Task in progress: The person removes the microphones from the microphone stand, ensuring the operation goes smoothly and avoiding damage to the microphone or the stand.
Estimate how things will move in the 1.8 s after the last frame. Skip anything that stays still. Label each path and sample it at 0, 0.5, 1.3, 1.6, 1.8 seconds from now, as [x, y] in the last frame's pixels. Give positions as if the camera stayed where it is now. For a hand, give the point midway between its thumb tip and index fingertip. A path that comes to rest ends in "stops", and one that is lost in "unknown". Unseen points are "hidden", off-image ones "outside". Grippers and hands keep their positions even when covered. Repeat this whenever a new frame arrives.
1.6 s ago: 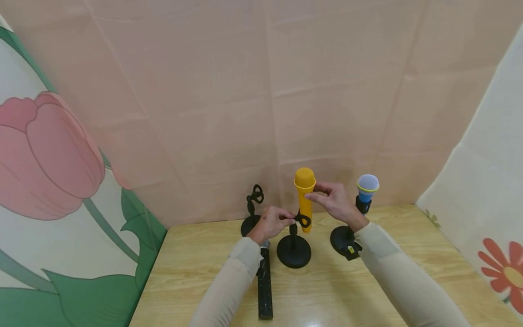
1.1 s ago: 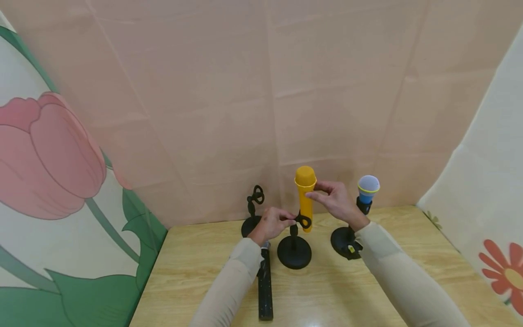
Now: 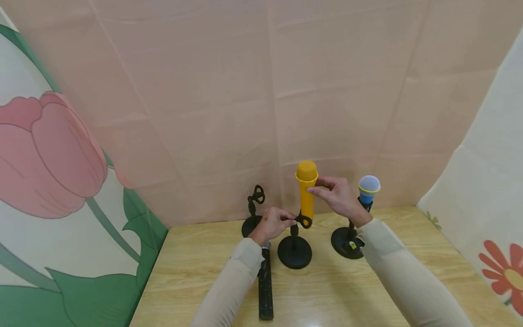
yellow toy microphone: [306, 193] [307, 190] [308, 184] [309, 181] [313, 179]
right hand: [317, 185] [317, 181] [319, 175] [320, 171] [325, 170]

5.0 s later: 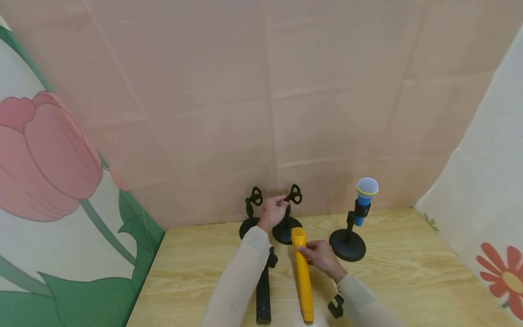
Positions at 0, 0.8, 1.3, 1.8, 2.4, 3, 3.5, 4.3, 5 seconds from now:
yellow toy microphone: [303, 274] [302, 280] [301, 281] [305, 291] stops
blue toy microphone: [364, 200] [364, 200] [364, 200] [364, 200] [364, 200] [364, 200] [363, 202] [354, 213] [350, 215]
black microphone stand with U-shaped clip: [350, 229] [350, 229] [350, 229] [350, 229] [350, 229] [350, 229] [348, 232] [338, 240] [334, 243]
left hand: [297, 199] [296, 204] [299, 221] [305, 223] [325, 221] [344, 223] [342, 225] [344, 225] [349, 225]
right hand: [502, 259] [508, 255] [506, 254] [317, 245] [366, 218] [375, 206] [374, 208] [365, 217] [361, 215]

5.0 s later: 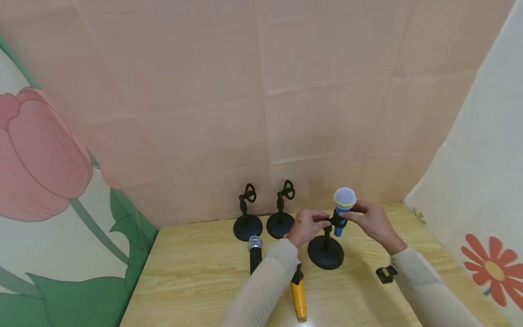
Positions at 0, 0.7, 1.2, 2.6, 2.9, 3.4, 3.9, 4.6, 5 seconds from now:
blue toy microphone: [342, 210] [340, 210] [342, 206] [343, 201] [344, 199] [345, 198] [346, 195] [351, 189] [356, 188]
right hand: [352, 210] [351, 208] [352, 203] [354, 199] [354, 197] [356, 195] [358, 191] [363, 185] [368, 185]

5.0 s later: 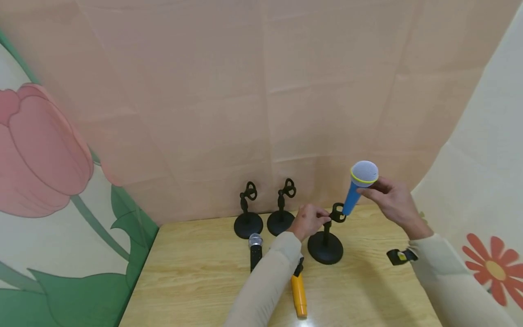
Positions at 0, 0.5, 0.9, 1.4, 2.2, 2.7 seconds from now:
blue toy microphone: [357, 187] [356, 202] [348, 221] [345, 235] [339, 259] [335, 262]
black microphone stand with U-shaped clip: [326, 233] [323, 228] [321, 226] [320, 222] [318, 217] [318, 215]
left hand: [341, 219] [337, 214] [334, 210] [331, 203] stops
right hand: [370, 184] [367, 200] [358, 218] [356, 229] [346, 247] [342, 250]

